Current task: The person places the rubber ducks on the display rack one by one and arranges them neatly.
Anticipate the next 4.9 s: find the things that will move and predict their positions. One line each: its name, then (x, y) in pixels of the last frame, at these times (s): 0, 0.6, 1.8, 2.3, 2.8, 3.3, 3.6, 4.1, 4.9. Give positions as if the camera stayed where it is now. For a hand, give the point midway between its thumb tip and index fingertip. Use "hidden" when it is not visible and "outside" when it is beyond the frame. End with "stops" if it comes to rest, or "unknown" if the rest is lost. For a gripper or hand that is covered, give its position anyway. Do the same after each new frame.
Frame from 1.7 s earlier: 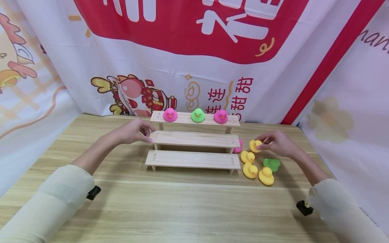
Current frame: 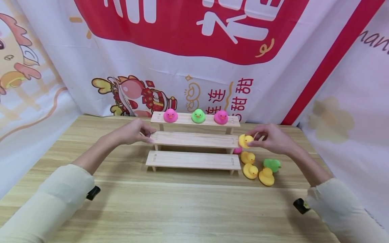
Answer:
yellow rubber duck: (246, 141) (235, 141) (215, 142) (211, 141) (203, 140) (194, 138) (190, 138) (185, 139) (178, 139)
right hand: (243, 141) (233, 142) (213, 142) (208, 140) (200, 139) (191, 138) (187, 138) (182, 138) (176, 138)

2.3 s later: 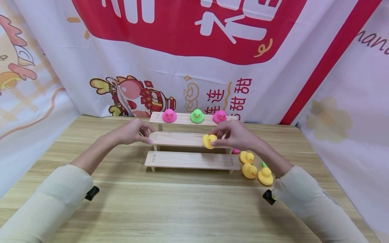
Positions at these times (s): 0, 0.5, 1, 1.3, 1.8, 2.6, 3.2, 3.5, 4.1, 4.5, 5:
yellow rubber duck: (210, 141) (202, 140) (193, 139) (189, 139) (184, 139) (177, 139) (172, 137) (170, 136) stops
right hand: (207, 140) (199, 139) (190, 138) (186, 138) (181, 139) (174, 139) (169, 136) (167, 135) (163, 134) (164, 133) (178, 136)

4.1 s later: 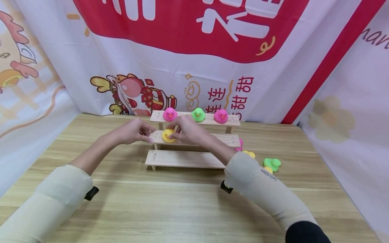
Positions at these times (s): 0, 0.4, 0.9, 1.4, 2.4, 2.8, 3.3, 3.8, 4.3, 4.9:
right hand: (164, 133) (165, 132) (179, 135) (199, 139) (238, 132) (239, 134) (237, 142) stops

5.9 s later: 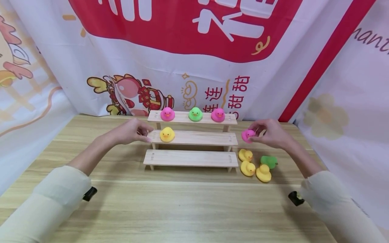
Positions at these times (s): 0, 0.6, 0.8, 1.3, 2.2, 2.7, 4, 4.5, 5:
pink rubber duck: (248, 136) (240, 138) (235, 138) (219, 137) (204, 135) (200, 135) stops
right hand: (245, 136) (238, 138) (232, 138) (217, 137) (201, 135) (197, 134) (193, 135) (195, 135) (207, 131)

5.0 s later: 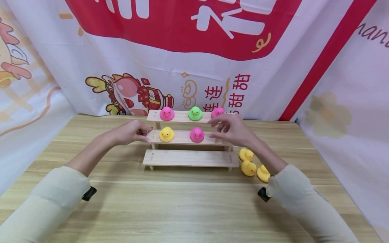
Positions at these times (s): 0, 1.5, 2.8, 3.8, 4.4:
yellow rubber duck: (246, 155) (246, 155) (245, 144) (241, 136) (228, 135)
right hand: (207, 131) (244, 154) (243, 145) (241, 137) (228, 136)

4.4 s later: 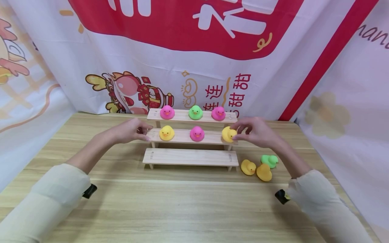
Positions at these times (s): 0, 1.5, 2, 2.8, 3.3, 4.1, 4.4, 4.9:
green rubber duck: (269, 161) (269, 161) (269, 161) (270, 161) (268, 154) (256, 151) (252, 152) (244, 155)
right hand: (228, 135) (242, 135) (256, 148) (267, 162) (266, 153) (254, 150) (251, 152) (244, 156)

